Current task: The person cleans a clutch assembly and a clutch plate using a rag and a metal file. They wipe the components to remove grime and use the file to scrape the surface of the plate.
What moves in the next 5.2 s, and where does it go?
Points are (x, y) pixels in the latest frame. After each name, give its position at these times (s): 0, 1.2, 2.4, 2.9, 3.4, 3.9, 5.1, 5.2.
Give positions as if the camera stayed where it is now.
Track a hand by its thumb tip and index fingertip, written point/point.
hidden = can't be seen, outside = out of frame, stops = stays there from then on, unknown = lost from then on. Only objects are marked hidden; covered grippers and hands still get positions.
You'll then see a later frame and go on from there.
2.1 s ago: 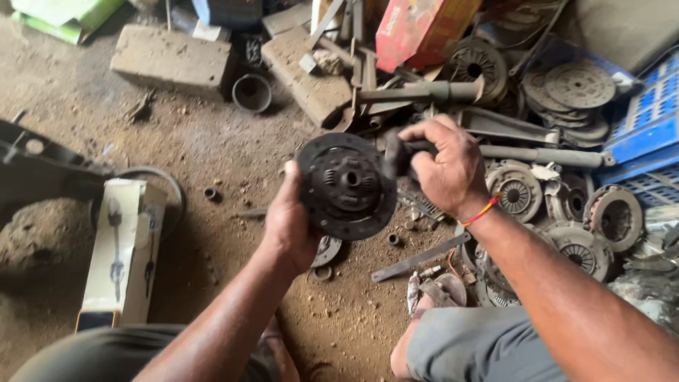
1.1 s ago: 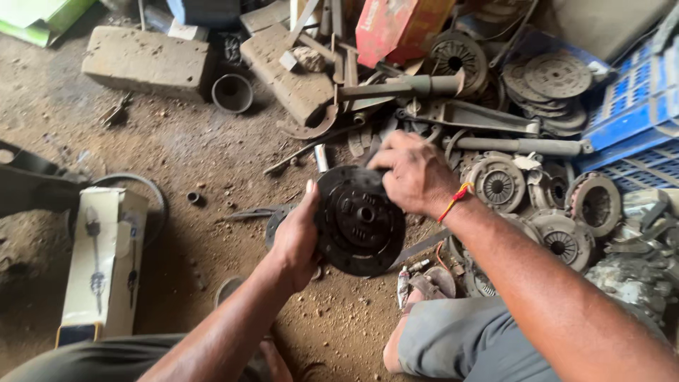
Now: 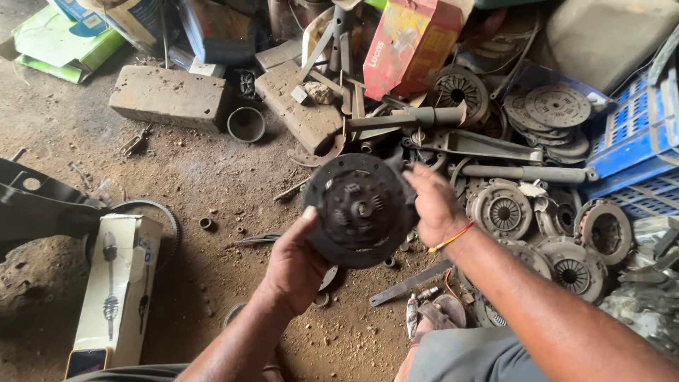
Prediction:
black clutch plate: (358, 210) (346, 230) (341, 247) (351, 217) (358, 222) (360, 203) (366, 224) (360, 237)
dark rag: (403, 183) (340, 195) (320, 217) (395, 174) (355, 183) (380, 158) (356, 203) (349, 214)
left hand: (310, 209)/(338, 203) (301, 208)/(334, 215) (346, 234)/(355, 234) (338, 219)/(346, 207) (343, 217)/(350, 215) (346, 215)/(345, 196) (348, 231)/(351, 224) (353, 235)/(357, 234)
right hand: (403, 172)/(396, 172) (371, 211)/(349, 207) (348, 222)/(320, 214) (415, 176)/(397, 161) (383, 180)/(370, 166) (388, 174)/(378, 163) (389, 199)/(365, 190) (389, 204)/(362, 197)

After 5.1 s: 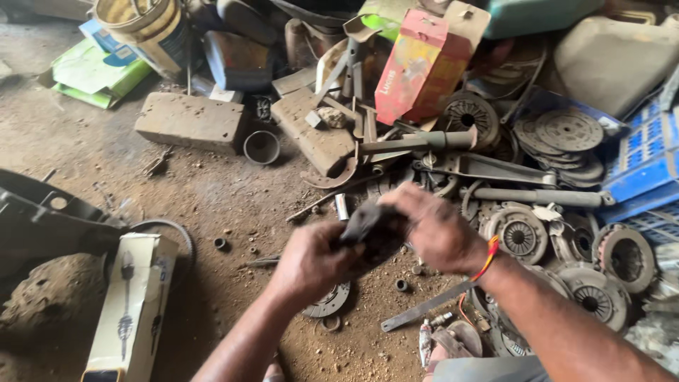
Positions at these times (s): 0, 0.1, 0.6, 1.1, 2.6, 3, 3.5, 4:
black clutch plate: (377, 242) (371, 254) (328, 221) (349, 219) (361, 216) (368, 216) (378, 233) (377, 235)
dark rag: (366, 221) (360, 232) (383, 228) (398, 205) (411, 190) (417, 183) (412, 181) (402, 185)
left hand: (358, 249)/(362, 241) (363, 253)/(367, 252) (291, 199)/(300, 195) (305, 206)/(318, 208) (309, 200)/(333, 202) (322, 203)/(349, 200) (336, 210)/(362, 209) (316, 199)/(354, 203)
right hand: (398, 217)/(375, 208) (399, 222)/(372, 215) (382, 224)/(369, 210) (403, 205)/(391, 189) (416, 202)/(401, 181) (421, 201)/(407, 177) (421, 197)/(407, 173) (412, 201)/(399, 180)

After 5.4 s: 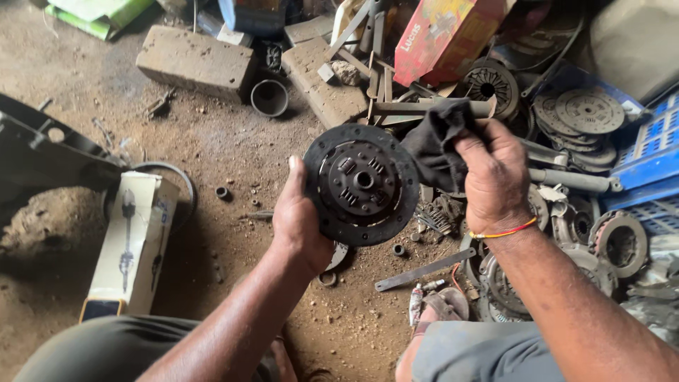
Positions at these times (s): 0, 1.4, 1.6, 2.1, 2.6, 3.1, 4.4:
black clutch plate: (360, 185) (336, 168) (340, 166) (348, 165) (343, 169) (354, 172) (370, 185)
dark rag: (440, 143) (346, 304) stops
long flat metal file blade: (425, 270) (425, 270) (429, 254) (423, 247) (487, 83) (513, 37) (540, 41)
left hand: (292, 160)/(338, 155) (266, 153)/(312, 141) (275, 153)/(316, 144) (287, 147)/(326, 141) (279, 146)/(318, 142) (287, 144)/(328, 142) (309, 150)/(344, 157)
right hand: (459, 135)/(452, 129) (381, 251)/(387, 257) (395, 275)/(398, 288) (394, 269)/(394, 275) (440, 139)/(447, 128) (403, 151)/(409, 142) (430, 128)/(438, 119)

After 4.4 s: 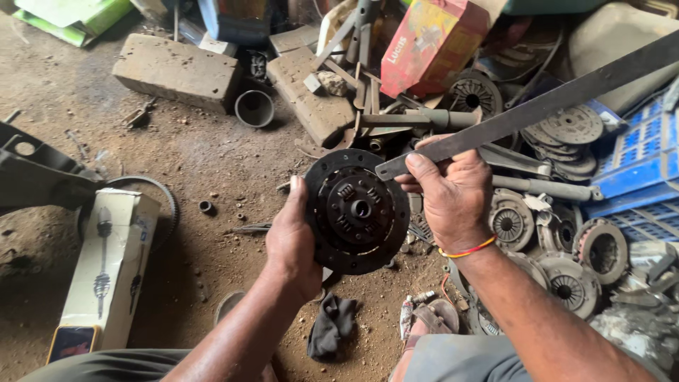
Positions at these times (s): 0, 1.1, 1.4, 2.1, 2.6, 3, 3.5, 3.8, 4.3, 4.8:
long flat metal file blade: (530, 111) (505, 116) (511, 122) (492, 146) (489, 168) (489, 161) (476, 209) (476, 221) (504, 187) (510, 154)
left hand: (292, 178)/(328, 181) (303, 183)/(340, 186) (299, 184)/(335, 185) (291, 178)/(323, 180) (293, 176)/(334, 180) (302, 179)/(339, 190) (293, 179)/(331, 185) (289, 179)/(330, 185) (304, 183)/(338, 183) (306, 179)/(344, 186)
right hand: (415, 156)/(422, 147) (387, 172)/(393, 165) (392, 171)/(395, 167) (367, 191)/(376, 186) (364, 190)/(372, 188) (366, 188)/(377, 187) (348, 216)/(354, 213) (349, 216)/(354, 210) (364, 194)/(370, 196) (375, 180)/(386, 183)

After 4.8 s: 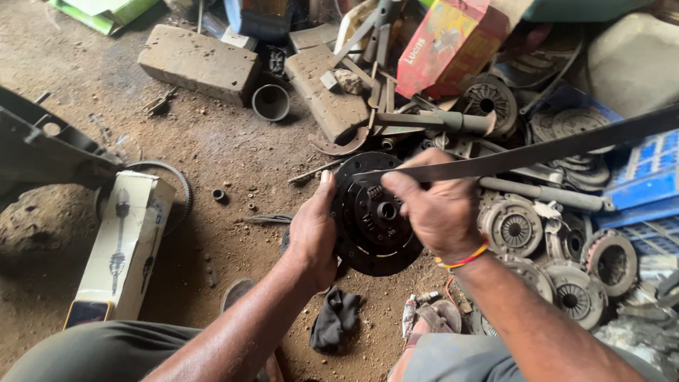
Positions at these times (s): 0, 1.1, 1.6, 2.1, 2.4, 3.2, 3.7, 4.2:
black clutch plate: (379, 213) (356, 202) (352, 201) (343, 193) (342, 190) (339, 183) (334, 179) (339, 173)
long flat metal file blade: (525, 156) (532, 133) (537, 153) (522, 166) (512, 152) (505, 186) (476, 190) (478, 188)
left hand: (322, 172)/(358, 182) (290, 169)/(331, 169) (285, 171)/(321, 170) (272, 171)/(310, 167) (273, 169)/(311, 163) (265, 168)/(304, 158) (264, 172)/(305, 161) (271, 173)/(308, 160)
right hand: (390, 176)/(400, 180) (406, 164)/(412, 167) (408, 177)/(416, 182) (406, 179)/(416, 180) (408, 171)/(413, 159) (407, 187)/(414, 178) (390, 201)/(396, 191) (398, 190)/(399, 183)

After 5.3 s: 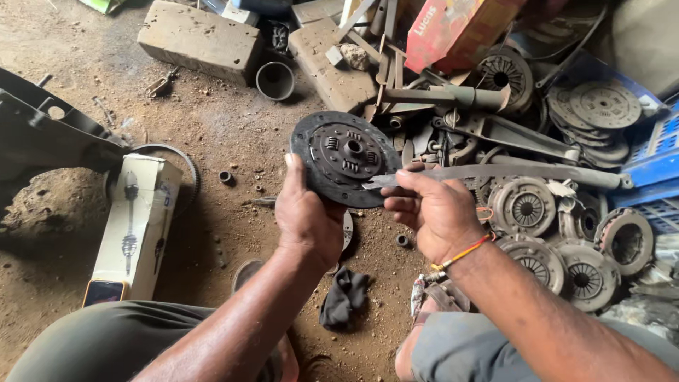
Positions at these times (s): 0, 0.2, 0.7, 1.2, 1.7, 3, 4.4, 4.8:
black clutch plate: (346, 159) (349, 155) (348, 158) (340, 161) (386, 159) (376, 178) (379, 194) (387, 197)
long flat metal file blade: (493, 173) (491, 166) (489, 172) (511, 121) (463, 62) (574, 88) (491, 98) (500, 105)
left hand: (287, 157)/(324, 143) (282, 151)/(321, 135) (288, 155)/(324, 142) (270, 147)/(311, 137) (321, 156)/(347, 166) (294, 149)/(360, 144) (315, 146)/(381, 157) (321, 149)/(385, 159)
right hand: (406, 175)/(407, 170) (408, 185)/(410, 176) (404, 178)/(412, 167) (434, 168)/(430, 158) (410, 156)/(416, 168) (549, 87)/(494, 107) (382, 175)/(385, 167) (388, 171)/(389, 163)

